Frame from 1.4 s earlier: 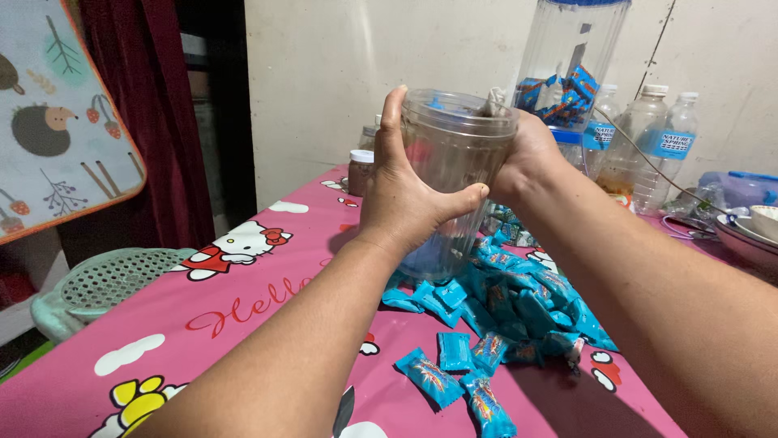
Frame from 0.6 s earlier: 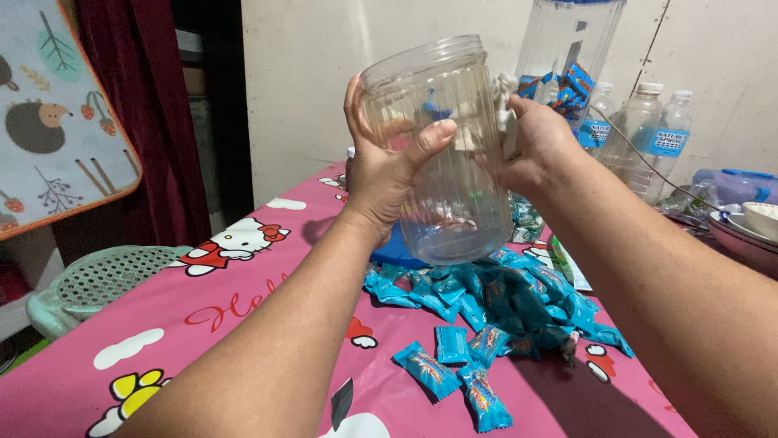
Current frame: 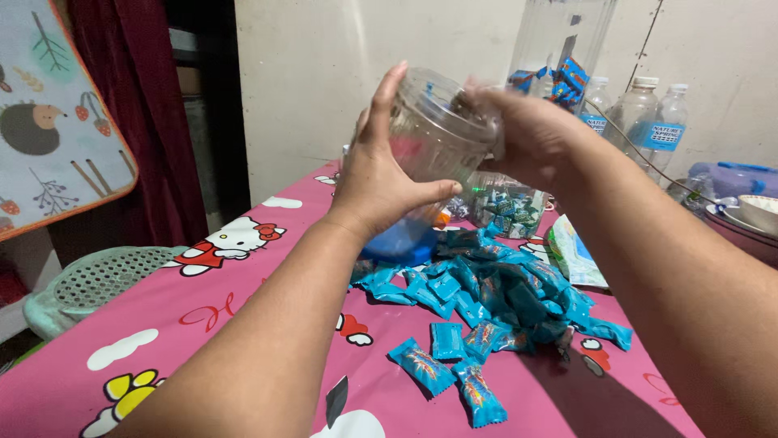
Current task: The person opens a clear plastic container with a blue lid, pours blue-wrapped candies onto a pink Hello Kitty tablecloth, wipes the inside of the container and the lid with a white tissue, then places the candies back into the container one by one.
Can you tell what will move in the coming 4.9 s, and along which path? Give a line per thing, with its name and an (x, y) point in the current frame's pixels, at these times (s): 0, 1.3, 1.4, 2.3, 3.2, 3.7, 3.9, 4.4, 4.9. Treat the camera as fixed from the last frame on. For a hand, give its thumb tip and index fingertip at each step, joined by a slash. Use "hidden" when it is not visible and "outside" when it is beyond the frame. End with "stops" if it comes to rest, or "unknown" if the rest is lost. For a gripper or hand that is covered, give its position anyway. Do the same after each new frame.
clear ribbed plastic jar: (428, 152) (446, 146) (480, 147) (345, 161) (375, 168) stops
round blue plastic lid: (401, 247) (401, 247) (401, 247) (401, 247) (401, 247) (499, 191) (456, 156) (510, 190) (477, 173)
white tissue: (474, 107) (435, 159) (438, 162) (461, 182) (504, 193) (478, 158) (436, 167) (479, 166) (532, 184)
left hand: (461, 193)/(401, 65) (423, 219)/(430, 104) (472, 231)/(468, 101) (380, 165)/(284, 126) (448, 227)/(410, 202) (436, 135)/(508, 153) (399, 110)/(471, 123) (443, 104)/(500, 141) (395, 104)/(460, 117)
right hand: (481, 80)/(450, 106) (452, 172)/(426, 171) (432, 191)/(418, 185) (473, 168)/(468, 173) (522, 189)/(510, 183) (472, 152)/(472, 145) (443, 205)/(418, 186) (476, 165)/(456, 194) (517, 179)/(503, 178)

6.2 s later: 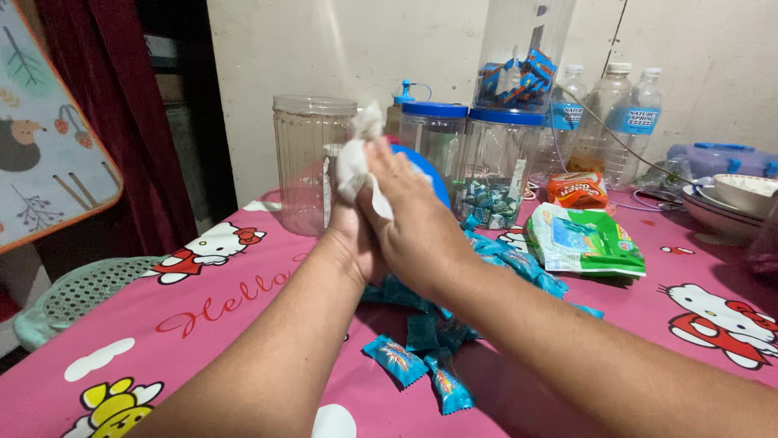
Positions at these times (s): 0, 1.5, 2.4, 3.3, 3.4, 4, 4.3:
round blue plastic lid: (421, 174) (356, 171) (345, 173) (370, 189) (361, 188) (389, 175) (351, 190)
white tissue: (361, 162) (392, 184) (358, 190) (356, 137) (370, 144) (325, 166) (435, 190)
left hand: (363, 155)/(409, 151) (315, 133)/(377, 137) (302, 149)/(368, 144) (324, 147)/(386, 142) (314, 140)/(374, 132) (323, 159)/(384, 163) (303, 164)/(353, 172)
right hand: (368, 202)/(372, 145) (405, 217)/(393, 180) (394, 224)/(378, 182) (387, 154)/(381, 125) (399, 179)/(397, 144) (370, 205)/(349, 149) (450, 191)/(442, 201)

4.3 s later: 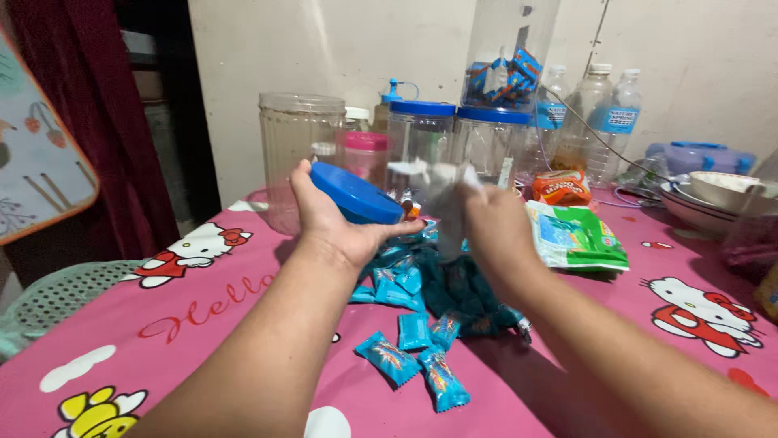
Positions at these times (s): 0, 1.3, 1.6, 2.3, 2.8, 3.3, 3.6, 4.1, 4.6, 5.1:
round blue plastic lid: (355, 193) (415, 168) (435, 174) (456, 182) (463, 179) (486, 175) (493, 169) (497, 184) (506, 189) (510, 192)
white tissue: (440, 192) (497, 230) stops
left hand: (308, 167)/(357, 175) (397, 160)/(389, 152) (418, 163)/(411, 157) (433, 178)/(429, 142) (418, 190)/(407, 186) (465, 169)/(472, 139) (468, 156)/(467, 143) (474, 172)/(477, 168) (483, 188)/(477, 185) (472, 190)/(480, 183)
right hand: (455, 194)/(447, 203) (534, 239)/(514, 211) (486, 190)/(481, 164) (476, 188)/(478, 181) (478, 204)/(482, 184) (506, 188)/(509, 173) (502, 180)/(509, 164) (503, 186)/(511, 180) (506, 188)/(517, 188) (509, 190)/(521, 189)

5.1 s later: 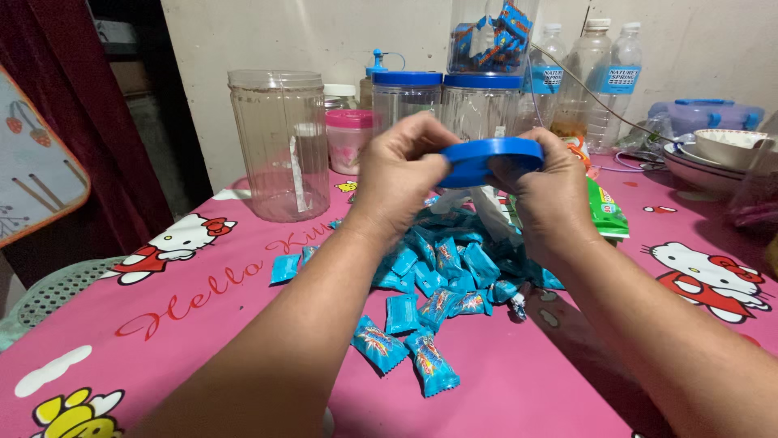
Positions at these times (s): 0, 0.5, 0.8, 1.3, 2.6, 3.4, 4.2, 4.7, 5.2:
round blue plastic lid: (489, 161) (495, 143) (495, 145) (491, 147) (551, 138) (608, 142) (686, 136) (695, 135) (682, 154)
left hand: (446, 160)/(453, 152) (446, 136)/(438, 131) (443, 142)/(437, 146) (433, 149)/(426, 154) (362, 151)/(353, 158) (453, 131)/(462, 136) (557, 170)/(553, 172) (597, 217)/(594, 210) (585, 245)/(579, 233)
right hand: (488, 159)/(500, 156) (497, 144)/(517, 145) (500, 149)/(519, 149) (511, 150)/(515, 140) (554, 146)/(541, 159) (618, 164)/(598, 166) (687, 162)/(671, 163) (710, 159)/(702, 174) (697, 174)/(693, 189)

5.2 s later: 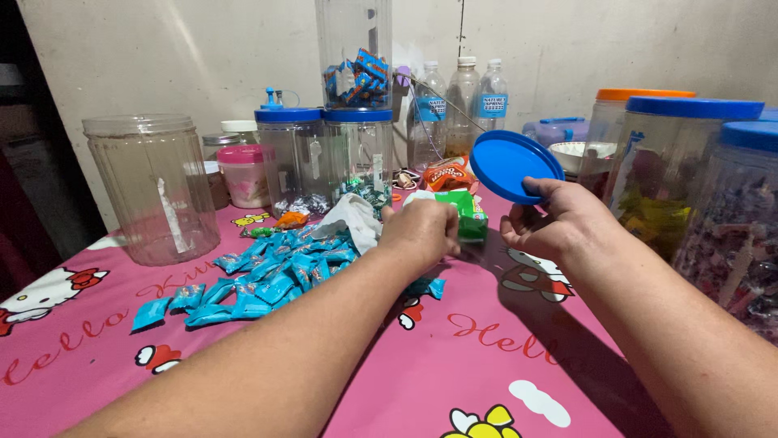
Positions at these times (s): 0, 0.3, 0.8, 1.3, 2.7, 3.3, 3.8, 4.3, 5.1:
round blue plastic lid: (517, 167) (518, 168) (509, 180) (507, 181) (515, 176) (513, 181) (420, 170) (239, 179) (218, 201)
white tissue: (349, 220) (349, 220) (349, 220) (349, 220) (349, 220) (349, 220) (349, 220) (349, 220) (222, 145)
left hand: (454, 251)/(447, 241) (449, 263)/(458, 267) (449, 274)/(443, 258) (447, 241)/(440, 216) (457, 245)/(465, 233) (444, 252)/(448, 252) (341, 118)/(394, 157) (174, 137)/(255, 139) (170, 146)/(254, 145)
right hand: (528, 182)/(530, 195) (531, 181)/(536, 192) (521, 193)/(523, 207) (520, 195)/(521, 209) (530, 190)/(532, 199) (528, 192)/(531, 206) (439, 179)/(452, 189) (345, 209)/(367, 185) (228, 184)/(229, 164)

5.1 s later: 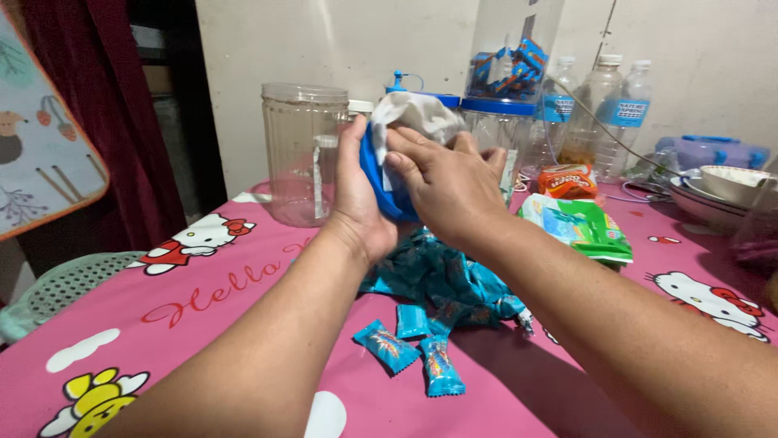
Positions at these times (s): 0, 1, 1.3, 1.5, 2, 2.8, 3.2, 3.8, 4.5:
round blue plastic lid: (381, 176) (383, 157) (378, 151) (393, 132) (388, 166) (353, 151) (399, 195) (415, 189) (425, 193)
white tissue: (413, 124) (406, 188) (390, 167) (435, 183) (416, 162) (386, 157) (416, 141) (464, 143) (446, 136)
left hand: (354, 118)/(422, 127) (351, 102)/(390, 114) (353, 105)/(367, 114) (346, 103)/(365, 117) (344, 122)/(400, 128) (313, 122)/(360, 119) (379, 145)/(429, 141) (381, 140)/(441, 143) (400, 142)/(445, 150)
right hand: (395, 162)/(390, 142) (412, 188)/(425, 178) (380, 180)/(385, 174) (444, 119)/(437, 132) (413, 176)/(416, 161) (379, 208)/(372, 170) (402, 178)/(392, 138) (484, 119)/(495, 89) (443, 163)/(449, 125)

